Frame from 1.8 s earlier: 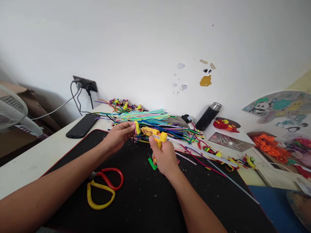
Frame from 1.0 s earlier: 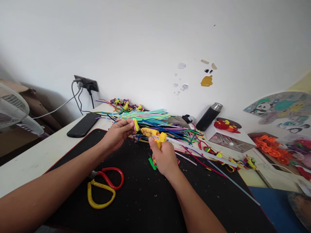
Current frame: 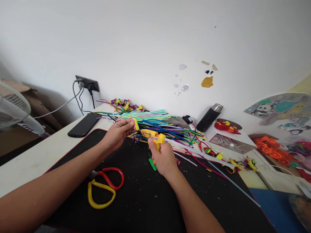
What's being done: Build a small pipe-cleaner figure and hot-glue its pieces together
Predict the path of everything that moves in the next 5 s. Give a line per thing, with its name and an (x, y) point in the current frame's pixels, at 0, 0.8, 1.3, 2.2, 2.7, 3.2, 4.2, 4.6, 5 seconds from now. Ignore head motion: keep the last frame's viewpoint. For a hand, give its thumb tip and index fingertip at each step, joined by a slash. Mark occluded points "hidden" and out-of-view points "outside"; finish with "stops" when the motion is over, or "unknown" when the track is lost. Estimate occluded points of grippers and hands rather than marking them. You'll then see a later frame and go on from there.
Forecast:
yellow hot glue gun: (155, 137) (135, 157) (128, 163) stops
yellow and pink pipe-cleaner piece: (136, 124) (131, 121) (132, 122) (135, 125) (138, 128) (146, 138) (147, 140) (147, 141) (146, 143)
green pipe-cleaner piece: (153, 165) hidden hidden (151, 160) (147, 148) (150, 142) (150, 142) (149, 143) (148, 144)
left hand: (136, 123)/(134, 125) (131, 118)/(130, 123) (133, 120)/(132, 125) (136, 122)/(134, 127) (139, 125)/(137, 130) (148, 136)/(145, 141) (150, 139)/(148, 142) (151, 141)/(148, 143) (150, 141)/(146, 146)
right hand: (149, 139)/(151, 154) (130, 164)/(138, 159) (128, 171)/(133, 160) (152, 162)/(156, 165) (148, 150)/(149, 152) (150, 139)/(151, 142) (149, 140)/(150, 143) (148, 140)/(151, 145) (147, 141)/(151, 141)

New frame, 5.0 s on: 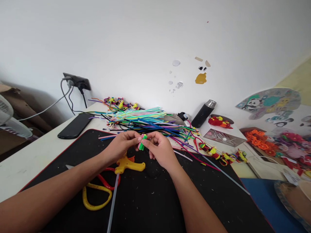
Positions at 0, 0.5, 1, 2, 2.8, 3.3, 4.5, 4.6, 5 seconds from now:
yellow and pink pipe-cleaner piece: (141, 141) (142, 142) (146, 136) (145, 138) stops
green pipe-cleaner piece: (143, 142) (144, 143) (146, 137) (145, 139) stops
left hand: (145, 139)/(141, 145) (143, 135)/(142, 144) (145, 138)/(144, 139) (145, 138)/(143, 138) (145, 138)/(141, 139) (144, 139)/(140, 140) (145, 140)/(145, 139) stops
right hand: (142, 139)/(146, 140) (143, 138)/(146, 138) (146, 135)/(148, 137) (147, 134)/(146, 139) (146, 135)/(145, 133) (145, 136)/(144, 140) stops

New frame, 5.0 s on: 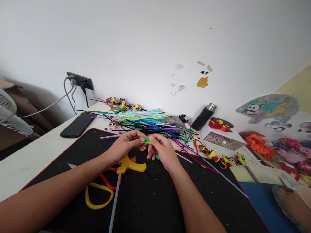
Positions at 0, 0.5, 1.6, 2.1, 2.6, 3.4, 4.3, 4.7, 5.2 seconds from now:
yellow and pink pipe-cleaner piece: (146, 140) (148, 139) (149, 139) (148, 140) (146, 139) (146, 134) (147, 139) (145, 137) (143, 133)
left hand: (147, 140)/(146, 139) (147, 137)/(145, 137) (148, 138)/(145, 138) (147, 140)/(146, 138) (149, 139)/(145, 139) (146, 137)/(143, 135) (150, 141)/(145, 141) (147, 139)/(145, 134) (143, 134)/(143, 131)
right hand: (149, 136)/(148, 141) (156, 130)/(149, 136) (154, 131)/(148, 136) (150, 135)/(150, 141) (149, 136)/(147, 137) (152, 133)/(149, 136) (149, 136)/(148, 138) (148, 135)/(146, 136) (144, 139)/(143, 141)

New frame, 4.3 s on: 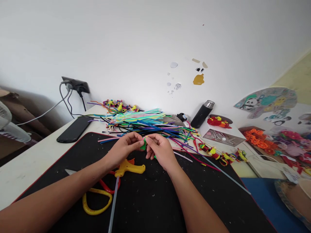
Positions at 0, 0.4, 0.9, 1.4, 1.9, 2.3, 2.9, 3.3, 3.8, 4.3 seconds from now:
yellow and pink pipe-cleaner piece: (144, 140) (142, 138) (139, 134) (141, 137) (141, 136) (142, 137) (137, 130) (136, 129) (134, 127) (132, 125)
green pipe-cleaner piece: (143, 145) (142, 143) (140, 138) (140, 140) (140, 139) (140, 140) (136, 133) (136, 133) (134, 131) (132, 129)
left hand: (146, 142)/(143, 142) (143, 140)/(142, 135) (139, 135)/(139, 132) (141, 137)/(140, 135) (140, 137)/(139, 133) (141, 138)/(140, 135) (135, 130)/(134, 127) (133, 129)/(132, 126) (132, 128)/(131, 125) (128, 126)/(128, 122)
right hand: (145, 137)/(145, 139) (145, 136)/(143, 137) (141, 140)/(140, 142) (139, 143)/(142, 146) (142, 138)/(142, 144) (142, 141)/(144, 145) (155, 134)/(154, 139) (151, 137)/(156, 149) (123, 175)/(129, 156) (130, 168)/(129, 160)

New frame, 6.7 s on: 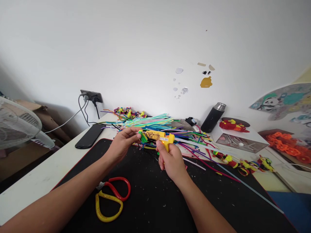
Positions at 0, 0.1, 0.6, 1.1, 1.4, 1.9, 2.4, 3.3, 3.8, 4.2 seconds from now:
yellow and pink pipe-cleaner piece: (143, 135) (144, 135) (143, 134) (143, 134) (143, 133) (142, 133) (141, 132) (140, 131) stops
left hand: (143, 135)/(142, 131) (143, 135)/(142, 132) (143, 135)/(142, 132) (143, 135)/(142, 132) (142, 135)/(140, 131) (141, 134)/(140, 131) (141, 132)/(139, 129) (138, 132)/(136, 128) stops

